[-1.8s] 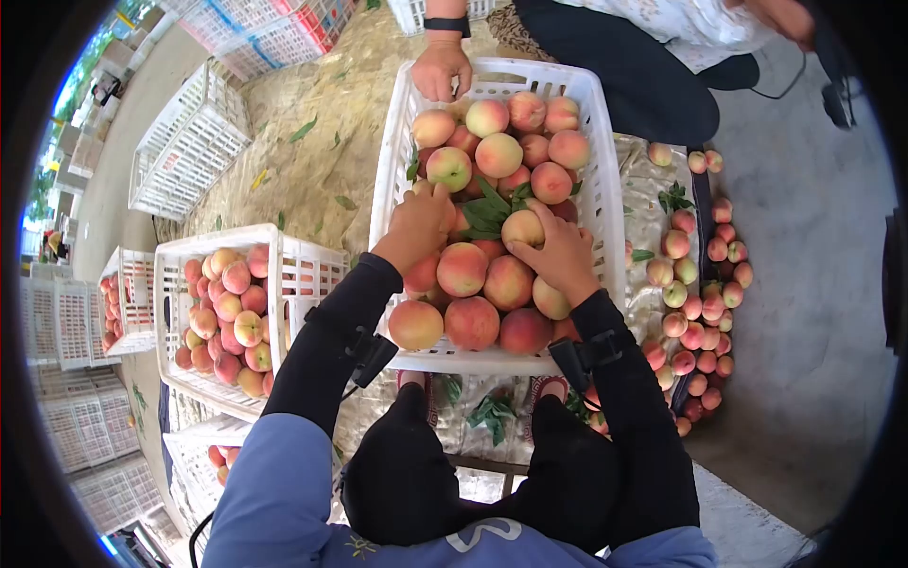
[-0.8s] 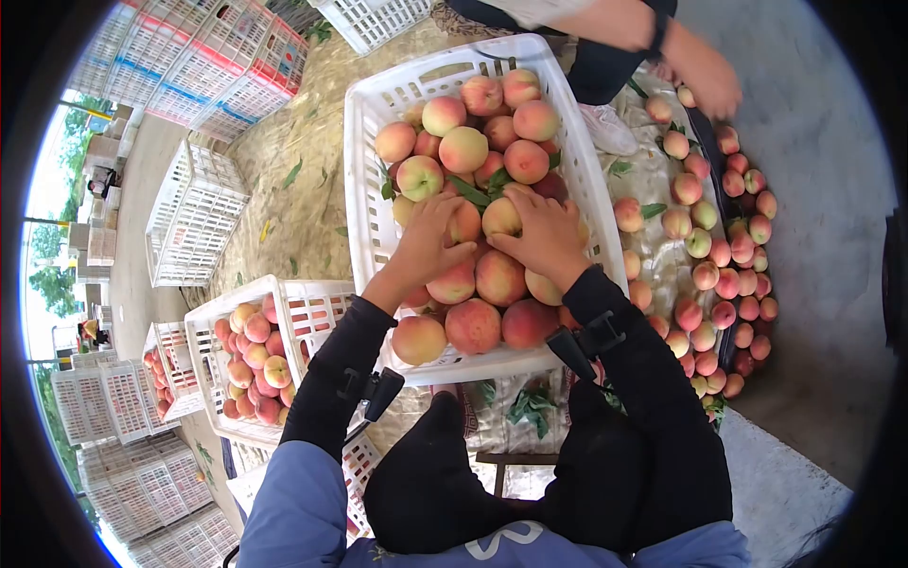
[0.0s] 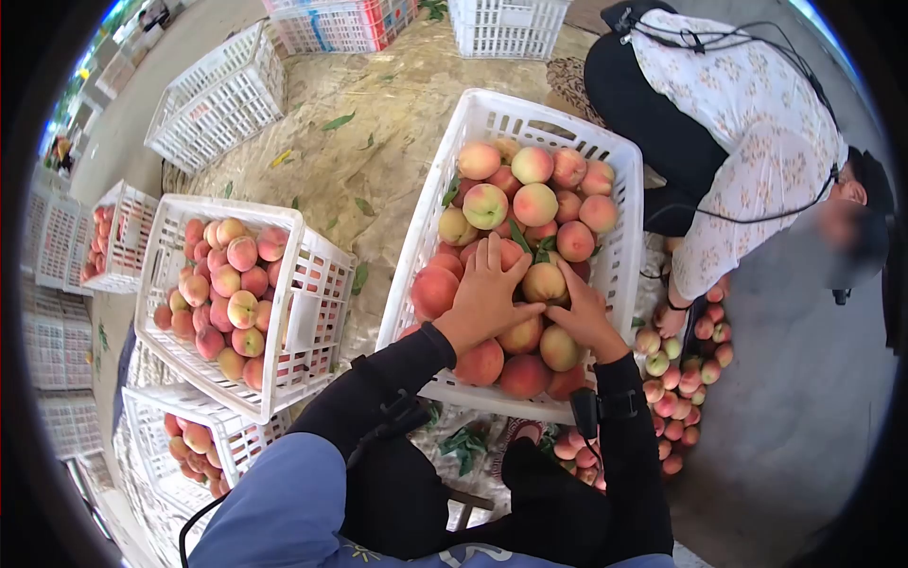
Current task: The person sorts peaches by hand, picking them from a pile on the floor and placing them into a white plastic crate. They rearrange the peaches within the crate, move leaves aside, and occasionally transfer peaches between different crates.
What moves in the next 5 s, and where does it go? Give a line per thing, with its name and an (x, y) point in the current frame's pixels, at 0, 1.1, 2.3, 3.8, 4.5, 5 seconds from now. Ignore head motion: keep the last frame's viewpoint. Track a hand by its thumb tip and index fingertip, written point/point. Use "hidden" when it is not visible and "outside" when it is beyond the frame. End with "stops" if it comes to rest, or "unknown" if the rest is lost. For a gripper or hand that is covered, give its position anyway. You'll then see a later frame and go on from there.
yellow-green peach: (485, 206) (449, 236) stops
large orange-yellow peach: (535, 204) hidden (483, 216) (464, 201) stops
pink and yellow peach: (575, 241) (575, 241) (575, 241) (530, 194) (522, 211) (516, 225)
left hand: (537, 305)/(529, 255) (540, 311)/(541, 264) (529, 317)/(530, 265) (513, 304)/(509, 256) (511, 253)/(522, 187) (511, 259)/(523, 205)
right hand: (544, 310)/(560, 256) (445, 218)/(436, 213) (491, 212)/(502, 188) (521, 211)/(524, 172) (491, 228)/(497, 207) (598, 260)/(609, 240)

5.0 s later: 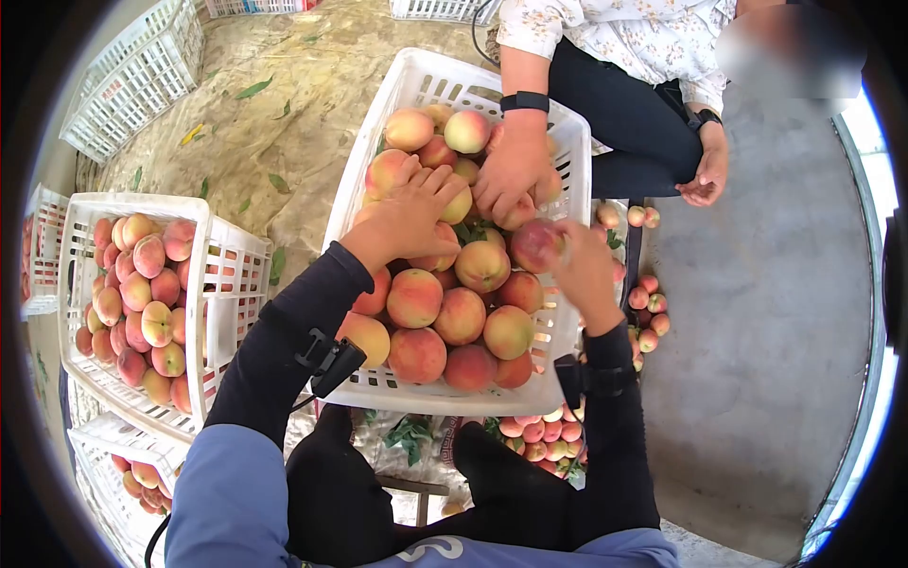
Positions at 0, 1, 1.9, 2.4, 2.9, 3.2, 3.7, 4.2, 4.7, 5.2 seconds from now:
dark red peach: (538, 244) (491, 214) (501, 221) stops
small yellow blushed peach: (543, 186) (543, 186) (536, 179) (528, 249) stops
small yellow and red peach: hidden hidden hidden hidden hidden hidden (496, 173) (482, 163) (543, 194) (533, 206)
left hand: (448, 241)/(463, 180) (449, 245)/(464, 183) (487, 265)/(512, 204) (485, 264)/(510, 206) (490, 263)/(511, 206) (502, 266)/(512, 206) (490, 265)/(503, 207) stops
right hand: (546, 242)/(557, 220) (478, 220)/(517, 195) (538, 188)/(534, 158) (540, 262)/(542, 224) (537, 279)/(548, 242) (542, 329)/(551, 301) (563, 279)/(573, 254) (489, 171)/(499, 152) (535, 211)/(549, 169) (543, 190)/(543, 164)

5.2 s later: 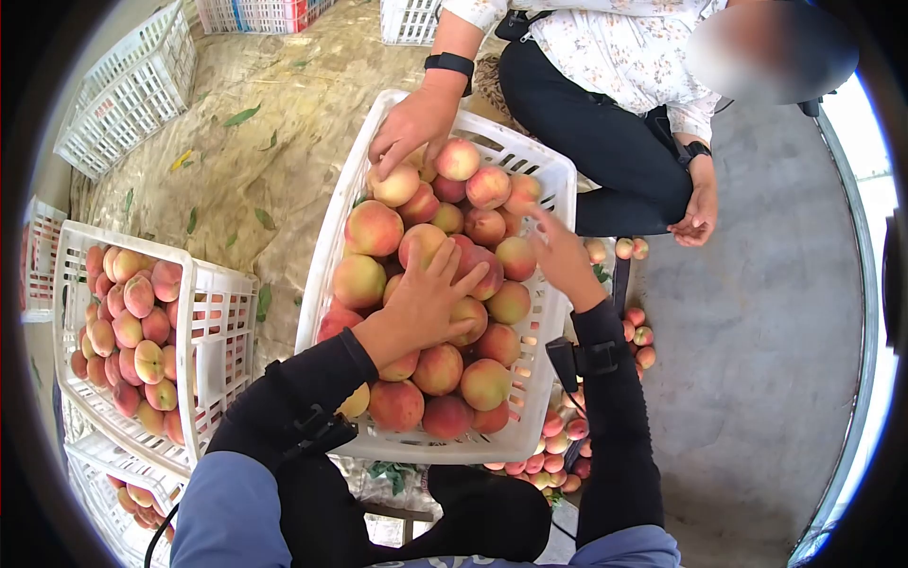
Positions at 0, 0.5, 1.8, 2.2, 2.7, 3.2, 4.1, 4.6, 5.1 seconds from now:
orange-pink peach: (488, 186) (485, 183) (459, 222) (486, 223) (485, 223) (485, 223) hidden hidden hidden
pale orange peach: (522, 193) (522, 193) (522, 193) (522, 193) (514, 194) (509, 204) (497, 224) (503, 215) (528, 210)
left hand: (471, 326)/(483, 269) (473, 333)/(483, 267) (468, 320)/(479, 260) (483, 285)/(489, 236) (482, 284)/(487, 241) (484, 285)/(484, 243) (478, 277)/(474, 211) (478, 279)/(474, 209) (487, 280)/(480, 218)
right hand: (524, 241)/(525, 213) (444, 191)/(448, 169) (473, 229)/(472, 201) (524, 209)/(504, 200) (515, 193)/(516, 176) (508, 199)/(514, 179) (499, 222)/(502, 197) (488, 240)/(518, 190) (564, 211)/(529, 194)

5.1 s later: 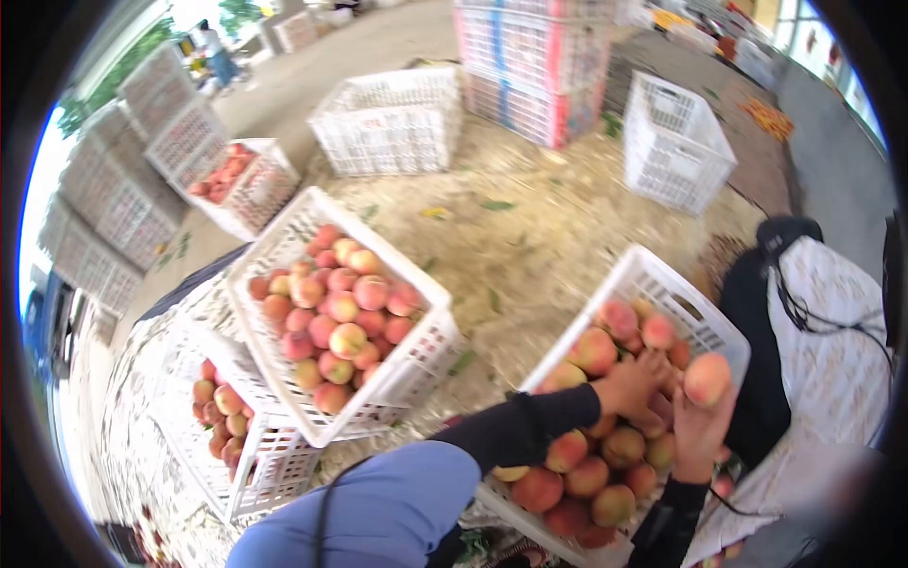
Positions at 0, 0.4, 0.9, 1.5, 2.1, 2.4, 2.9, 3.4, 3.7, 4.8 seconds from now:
pale orange peach: (707, 378) (587, 340) (252, 382) hidden hidden hidden hidden hidden hidden hidden
bright pink peach: (657, 331) (657, 331) (657, 331) (656, 315) (678, 386) (677, 385) hidden hidden hidden hidden
cream and pink peach: hidden hidden hidden hidden hidden hidden (832, 438) (832, 438) (832, 438) (718, 362)
left hand: (655, 423)/(670, 374) (640, 422)/(648, 380) (654, 427)/(672, 374) (652, 408)/(668, 366) (648, 424)/(666, 374) (651, 422)/(668, 370) (661, 426)/(697, 378) (673, 420)/(698, 379) (672, 414)/(697, 375) (678, 401)/(692, 376)
right hand: (729, 386)/(711, 366) (631, 328)/(601, 315) (367, 392)/(358, 343) (642, 325)/(657, 299) (681, 376)/(691, 367) (676, 382)/(689, 369) (686, 390)/(698, 368) (691, 388)/(691, 373) (717, 386)/(704, 375) (704, 370)/(726, 345)

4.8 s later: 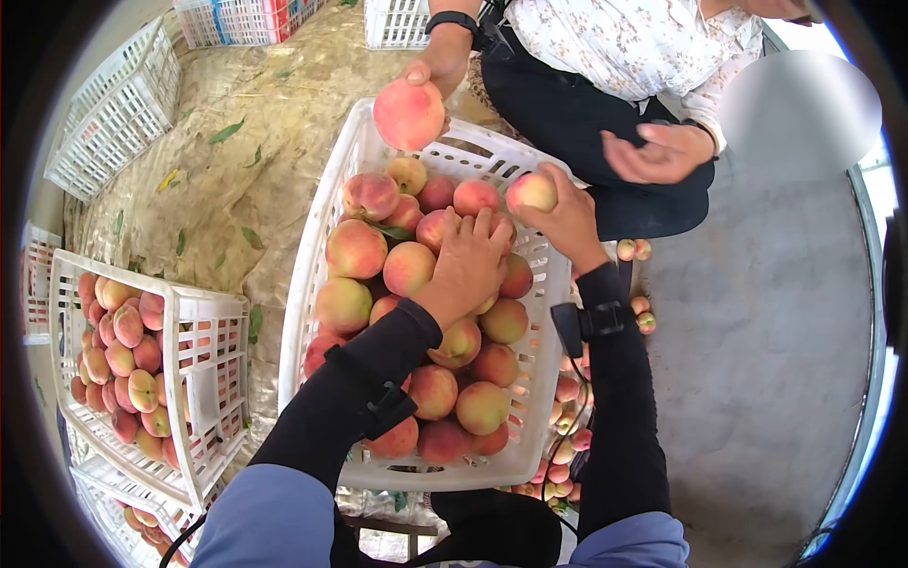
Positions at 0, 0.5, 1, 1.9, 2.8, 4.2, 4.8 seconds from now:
cream and pink peach: (532, 195) (535, 220) (522, 233) hidden (498, 197) (488, 248) (484, 253)
coral pink peach: (477, 199) (477, 199) (477, 199) (477, 199) hidden hidden (434, 183)
left hand: (500, 256)/(504, 222) (500, 258)/(501, 212) (495, 242)/(493, 200) (468, 208)/(473, 176) (453, 172)/(461, 158) (466, 232)/(455, 207) (446, 222)/(454, 192)
right hand: (518, 209)/(538, 170) (527, 237)/(541, 200) (517, 243)/(533, 208) (493, 195)/(498, 180) (498, 184)/(498, 185) (501, 226)/(505, 225) (486, 230)/(492, 221)

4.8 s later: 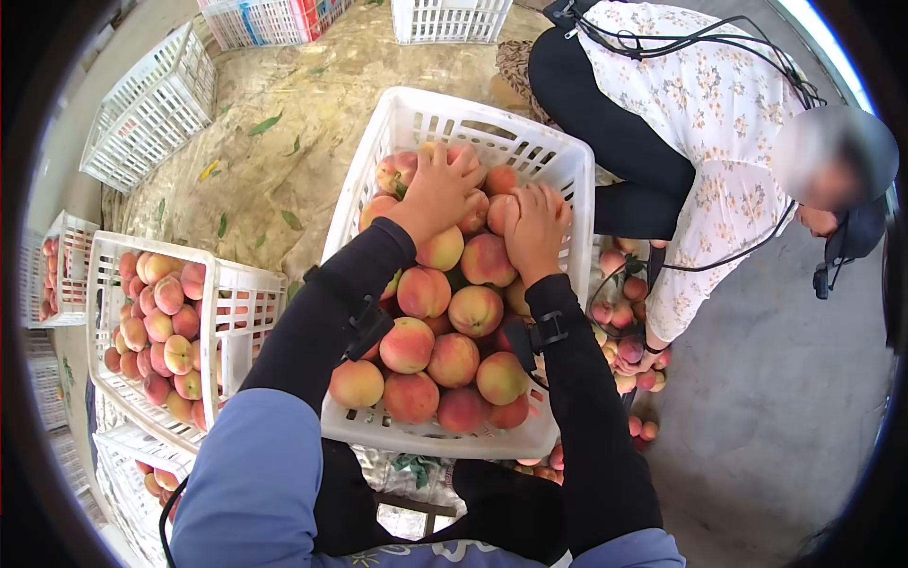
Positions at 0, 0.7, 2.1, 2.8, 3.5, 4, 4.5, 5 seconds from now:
cream and pink peach: (504, 214) (538, 199) (511, 205) stops
coral pink peach: (460, 158) (466, 158) (437, 158) (429, 184) (429, 184) hidden hidden hidden
left hand: (473, 194)/(480, 166) (514, 246)/(528, 200) (446, 167)/(445, 133) (389, 187)/(420, 166) (400, 151)/(425, 121) (447, 174)/(456, 133) (446, 200)/(453, 161) (473, 209)/(462, 189)
right hand: (510, 200)/(516, 192) (550, 174)/(526, 181) (521, 192)/(532, 179) stops

